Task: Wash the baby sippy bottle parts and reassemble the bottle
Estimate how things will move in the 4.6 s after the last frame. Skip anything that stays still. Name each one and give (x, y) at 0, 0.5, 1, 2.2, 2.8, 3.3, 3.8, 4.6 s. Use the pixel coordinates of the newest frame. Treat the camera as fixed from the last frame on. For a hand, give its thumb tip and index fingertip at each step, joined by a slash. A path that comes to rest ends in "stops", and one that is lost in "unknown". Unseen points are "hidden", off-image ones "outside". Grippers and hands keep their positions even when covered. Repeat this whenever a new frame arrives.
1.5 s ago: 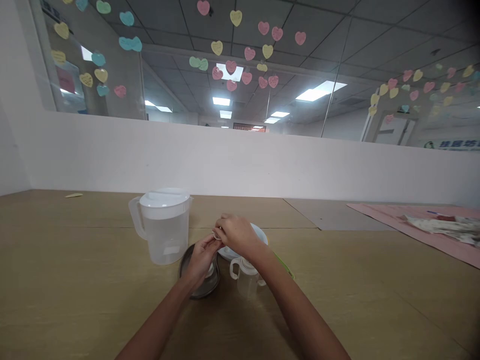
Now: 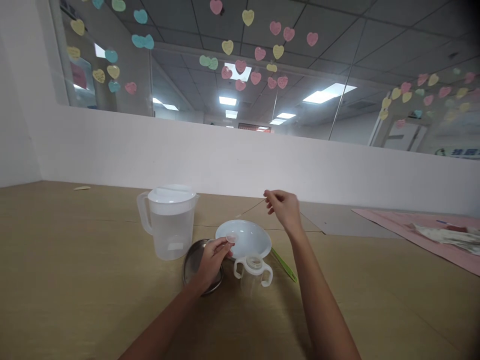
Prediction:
thin wire straw brush: (251, 208) (255, 219) (246, 237) (240, 242) hidden hidden hidden hidden
clear silicone nipple with weighted straw: (230, 241) (229, 240) (229, 241) hidden (245, 213) (243, 227) (245, 227) (221, 245)
white screw collar ring: (214, 265) (214, 265) (214, 265) (214, 265) (214, 265) (213, 264) (214, 253) (231, 238)
left hand: (235, 243)/(237, 248) (235, 242)/(234, 252) (233, 244)/(232, 245) (255, 277)/(254, 253) (249, 275)/(246, 251) (207, 255)/(210, 246) (209, 249)/(211, 246) (220, 253)/(219, 261)
right hand: (267, 196)/(264, 201) (265, 212)/(263, 214) (262, 229)/(260, 229) (255, 250)/(252, 247) (242, 215)/(242, 221) (240, 230)/(240, 235) (246, 233)/(246, 238) (228, 261)/(215, 230)

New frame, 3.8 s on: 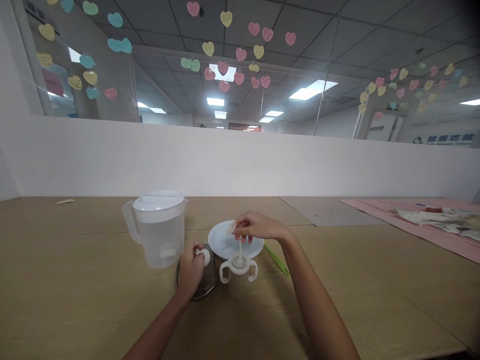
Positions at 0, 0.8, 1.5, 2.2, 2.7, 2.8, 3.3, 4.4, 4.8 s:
clear silicone nipple with weighted straw: (233, 228) (210, 248) (203, 252) (212, 250) (228, 225) (229, 228) (238, 246) (239, 250) (239, 250)
white screw collar ring: (204, 257) (216, 241) (220, 232) (224, 239) (236, 222) (238, 223) (240, 249) (240, 259) (239, 259)
left hand: (200, 253)/(203, 250) (209, 256)/(210, 264) (216, 247)/(207, 249) (216, 250)/(206, 261) (229, 260)/(230, 248) (234, 266)/(239, 255) (235, 264)/(232, 247) (243, 274)/(236, 245) (242, 272)/(234, 243)
right hand: (235, 234)/(235, 239) (216, 264)/(203, 234) (215, 245)/(215, 235) (221, 256)/(218, 241) (233, 234)/(228, 222) (234, 233)/(229, 224) (240, 253)/(232, 245) (241, 255)/(238, 254) (233, 255)/(238, 248)

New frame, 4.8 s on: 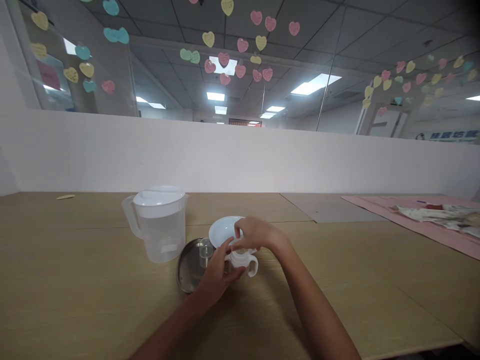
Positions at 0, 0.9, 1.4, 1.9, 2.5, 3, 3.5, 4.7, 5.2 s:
clear dome bottle cap: (205, 250) (205, 250) (205, 250) (205, 250) (201, 230) (239, 241) (240, 249) stops
left hand: (243, 268)/(235, 239) (246, 271)/(238, 240) (240, 268)/(236, 241) (229, 259)/(226, 235) (205, 237)/(200, 225) (232, 253)/(231, 235) (238, 263)/(238, 243) (238, 258)/(235, 243) (214, 249)/(201, 227)
right hand: (234, 251)/(239, 243) (239, 240)/(238, 243) (241, 260)/(239, 243) (241, 259)/(242, 242) (238, 261)/(243, 241) (236, 259)/(248, 233) (236, 263)/(244, 236) (235, 259)/(241, 237) (249, 257)/(261, 229)

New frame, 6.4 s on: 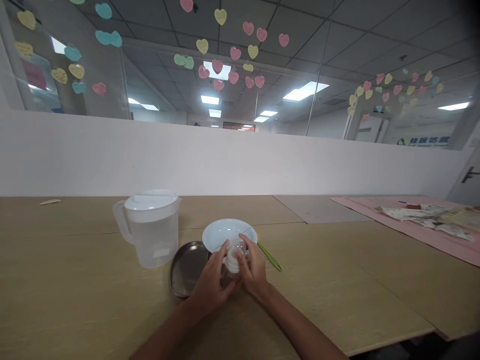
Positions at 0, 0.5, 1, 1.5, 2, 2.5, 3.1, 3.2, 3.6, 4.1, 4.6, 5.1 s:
clear silicone nipple with weighted straw: hidden (234, 248) (234, 250) (233, 250) (235, 250) (236, 249) (239, 254) (246, 246) (270, 229) (261, 234) (251, 236) (251, 247)
white screw collar ring: (233, 262) (234, 257) (234, 258) (233, 257) (235, 257) (235, 257) (237, 257) (242, 248) (264, 227) (257, 234) (245, 237) (245, 248)
clear dome bottle cap: (236, 249) (253, 228) hidden hidden hidden hidden hidden hidden (242, 244) stops
left hand: (237, 276)/(228, 243) (237, 275)/(230, 243) (236, 275)/(233, 246) (235, 275)/(231, 245) (238, 273)/(228, 238) (239, 274)/(233, 242) (238, 273)/(232, 243) (238, 274)/(232, 243) (239, 275)/(234, 244) (238, 275)/(233, 246) (239, 275)/(232, 244) (256, 256)/(257, 235)
right hand: (239, 254)/(240, 236) (252, 240)/(256, 223) (243, 245)/(234, 240) (232, 258)/(234, 253) (236, 260)/(234, 257) (244, 252)/(241, 234) (233, 261)/(231, 246) (237, 253)/(237, 239) (268, 225)/(265, 222) (259, 229)/(260, 227) (249, 235)/(247, 230) (253, 245)/(245, 237)

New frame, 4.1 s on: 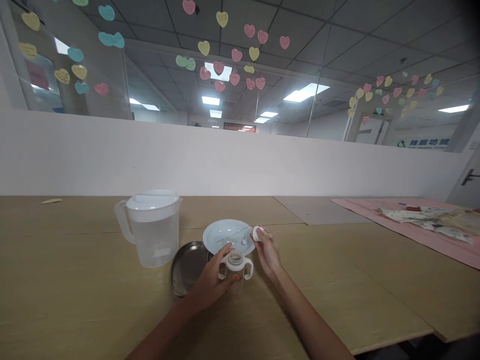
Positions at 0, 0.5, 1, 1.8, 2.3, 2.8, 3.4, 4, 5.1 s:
translucent pitcher with white lid: (155, 229) (155, 229) (155, 229) (155, 229) (155, 229) (154, 229) (155, 230) (174, 222) (175, 226)
clear silicone nipple with weighted straw: (261, 234) (251, 237) (251, 247) (231, 244) stops
white screw collar ring: (257, 234) (245, 238) (246, 248) (216, 237) (216, 247) stops
left hand: (238, 275)/(233, 246) (239, 274)/(232, 244) (255, 256)/(257, 235) (217, 234)/(216, 230) (218, 245)/(217, 243) (159, 228)/(137, 221) (171, 230)/(130, 226) (187, 237)/(163, 216) (190, 241)/(172, 219)
right hand: (259, 229)/(260, 227) (249, 235)/(247, 230) (253, 245)/(245, 237) (260, 230)/(252, 239) (245, 244)/(245, 242) (252, 239)/(247, 241) (252, 240)/(247, 243) (256, 241)/(251, 254) (245, 254)/(251, 267)

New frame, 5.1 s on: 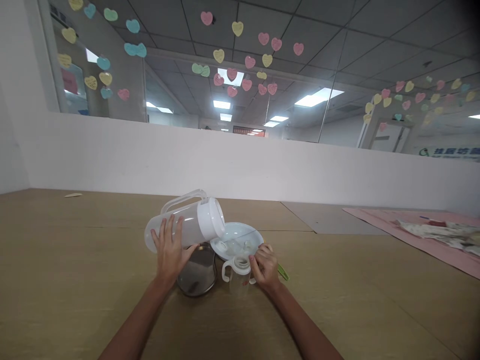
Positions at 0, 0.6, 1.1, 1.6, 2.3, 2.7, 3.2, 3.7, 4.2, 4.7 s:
translucent pitcher with white lid: (185, 225) (185, 225) (191, 217) (206, 230) (205, 230) (200, 225) (166, 222) (162, 226) stops
left hand: (198, 240)/(182, 218) (198, 240)/(181, 218) (199, 240)/(166, 216) (204, 250)/(186, 225) (203, 251)/(189, 226) (202, 246)/(181, 221) (181, 231)/(141, 221) (181, 231)/(136, 223) (239, 244)/(236, 249) (235, 249)/(231, 250)
right hand: (252, 258)/(257, 271) (252, 257)/(258, 271) (252, 256)/(258, 270) (252, 256)/(258, 270) (252, 256)/(257, 270) (252, 256)/(257, 270) (252, 256)/(256, 269) (271, 242)/(269, 244) (270, 259)/(268, 251) (272, 257)/(268, 251)

